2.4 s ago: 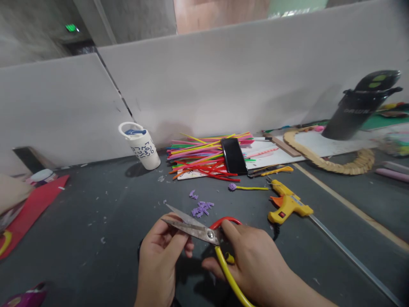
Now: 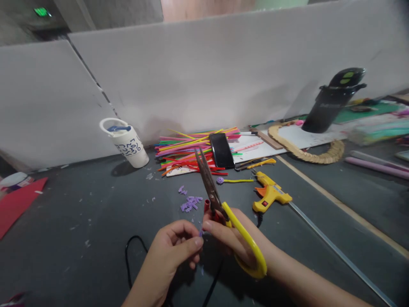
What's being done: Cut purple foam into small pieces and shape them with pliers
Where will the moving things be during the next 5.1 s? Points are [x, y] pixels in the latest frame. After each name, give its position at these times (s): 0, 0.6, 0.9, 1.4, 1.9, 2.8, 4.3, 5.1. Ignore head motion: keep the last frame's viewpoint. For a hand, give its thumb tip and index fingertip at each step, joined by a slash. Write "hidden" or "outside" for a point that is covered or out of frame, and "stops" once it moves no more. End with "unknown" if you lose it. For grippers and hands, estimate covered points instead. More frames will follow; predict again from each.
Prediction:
scissors with yellow and red handles: [216, 203] [201, 222] [198, 228] [196, 229] [195, 229] [196, 230] [196, 229] [200, 228]
small purple foam piece: [201, 233] [180, 220] [170, 218] [169, 217] [168, 218] [167, 218] hidden [173, 219]
left hand: [206, 238]/[201, 242] [182, 221]/[179, 221] [176, 224]/[170, 225] [172, 221]/[169, 220] [172, 222]/[170, 222] [171, 220]/[170, 223] [172, 221]/[171, 221] [177, 221]/[174, 227]
right hand: [202, 224]/[207, 232] [190, 260]/[202, 229] [188, 259]/[204, 229] [185, 257]/[204, 234] [187, 254]/[204, 236] [187, 258]/[204, 235] [189, 248]/[205, 237] [189, 249]/[206, 255]

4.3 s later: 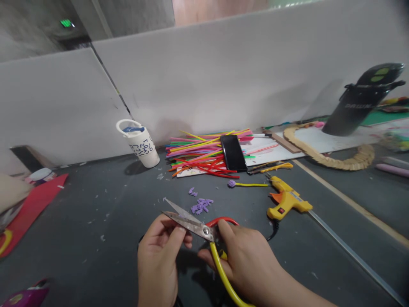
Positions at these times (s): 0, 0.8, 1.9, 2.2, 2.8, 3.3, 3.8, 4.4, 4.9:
scissors with yellow and red handles: [207, 232] [212, 231] [230, 213] [233, 207] [210, 228] [208, 235] [208, 234] [207, 235] [211, 230]
small purple foam piece: hidden [186, 221] [218, 246] [213, 237] [187, 219] [184, 220] [185, 217] [184, 217] [185, 222]
left hand: [185, 223]/[184, 223] [190, 223]/[187, 229] [221, 245]/[220, 251] [215, 240]/[212, 245] [187, 225]/[184, 225] stops
right hand: [200, 252]/[216, 241] [202, 253]/[219, 261] [215, 239]/[220, 245] [217, 225]/[221, 234] [200, 260]/[214, 232] [197, 263]/[213, 239] [196, 261]/[211, 240] [196, 257]/[213, 242] [200, 259]/[216, 240]

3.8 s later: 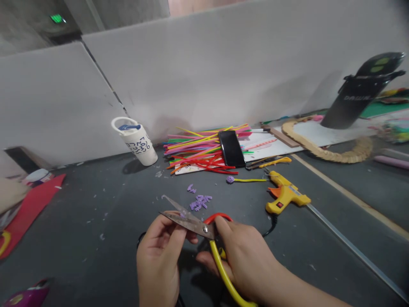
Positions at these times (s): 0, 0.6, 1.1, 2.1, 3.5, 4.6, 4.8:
scissors with yellow and red handles: [206, 230] [206, 231] [210, 226] [227, 215] [224, 217] [224, 216] [231, 208]
small purple foam piece: [183, 214] [182, 214] [183, 219] hidden hidden [206, 228] [215, 235]
left hand: [184, 221]/[183, 218] [185, 220]/[185, 220] [185, 221]/[184, 219] [209, 239]/[215, 251] [217, 241]/[218, 240] [207, 227]/[206, 229] [215, 234]/[215, 239]
right hand: [195, 257]/[210, 236] [195, 254]/[212, 238] [199, 255]/[215, 236] [217, 234]/[220, 237] [219, 234]/[221, 241] [218, 233]/[222, 238] [220, 229]/[219, 231]

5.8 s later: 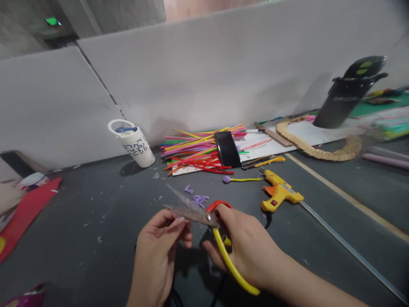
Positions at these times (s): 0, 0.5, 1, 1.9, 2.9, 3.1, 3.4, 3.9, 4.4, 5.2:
scissors with yellow and red handles: [209, 218] [206, 229] [205, 228] [204, 226] [204, 228] [204, 228] [204, 226] [220, 206] [221, 205] [223, 202]
small purple foam piece: [184, 217] [177, 217] [177, 216] [180, 219] hidden hidden hidden hidden [211, 237] [202, 224]
left hand: [186, 220]/[183, 219] [185, 222]/[177, 220] [183, 220]/[178, 219] [183, 221]/[180, 217] [181, 221]/[176, 221] [182, 220]/[177, 223] [181, 220]/[177, 221] [204, 238]/[210, 246] [213, 237]/[214, 243] [203, 226]/[201, 230]
right hand: [211, 240]/[213, 224] [204, 245]/[212, 234] [204, 243]/[214, 235] [200, 241]/[217, 239] [196, 246]/[213, 233] [198, 246]/[215, 235] [201, 239]/[218, 236] [212, 231]/[213, 234] [207, 231]/[213, 234] [215, 226]/[211, 227]

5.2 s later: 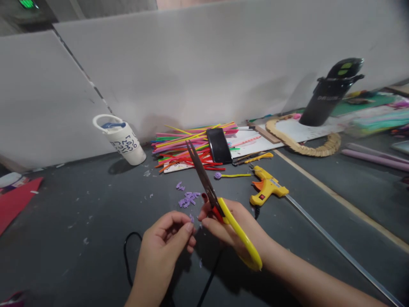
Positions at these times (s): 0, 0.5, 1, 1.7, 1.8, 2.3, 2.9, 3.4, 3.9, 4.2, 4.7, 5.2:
scissors with yellow and red handles: [213, 198] [196, 217] [194, 225] [193, 226] [193, 226] [192, 225] [193, 226] [192, 226] [193, 227] [199, 215] [193, 225] [192, 225]
small purple foam piece: [192, 220] [171, 213] [164, 212] [165, 211] [165, 211] [165, 211] [165, 212] [166, 210] [167, 212] [167, 214] [167, 210] [167, 210]
left hand: [193, 222]/[191, 226] [173, 214]/[172, 214] [168, 216]/[163, 218] [169, 214]/[167, 218] stops
right hand: [205, 221]/[201, 223] [185, 254]/[200, 222] [182, 256]/[199, 229] [182, 253]/[200, 231] [181, 254]/[199, 232] [183, 247]/[202, 235] [180, 257]/[201, 233] [181, 254]/[200, 232] [183, 249]/[202, 234] [186, 243]/[203, 228] [181, 253]/[200, 230] [182, 250]/[202, 233]

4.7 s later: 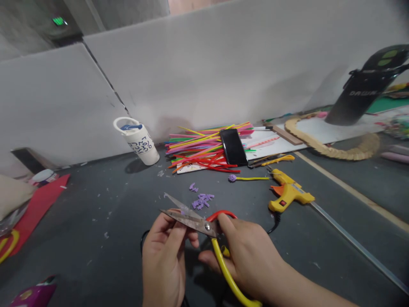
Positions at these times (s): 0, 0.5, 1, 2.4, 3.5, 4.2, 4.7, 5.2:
scissors with yellow and red handles: [208, 228] [208, 228] [208, 228] [230, 203] [230, 201] [229, 204] [219, 214] [212, 229]
small purple foam piece: [184, 211] [184, 211] [183, 211] [220, 237] [222, 245] [217, 236] [195, 219] [183, 215]
left hand: [187, 217]/[186, 220] [187, 217]/[186, 219] [187, 216]/[186, 218] [220, 237]/[221, 247] [221, 241]/[222, 248] [226, 239]/[223, 241] [198, 219]/[196, 219] [189, 220]/[184, 223]
right hand: [197, 256]/[215, 234] [198, 253]/[217, 236] [198, 251]/[217, 237] [219, 232]/[221, 236] [218, 232]/[224, 242] [217, 229]/[220, 234] [205, 255]/[218, 226] [199, 266]/[216, 234]

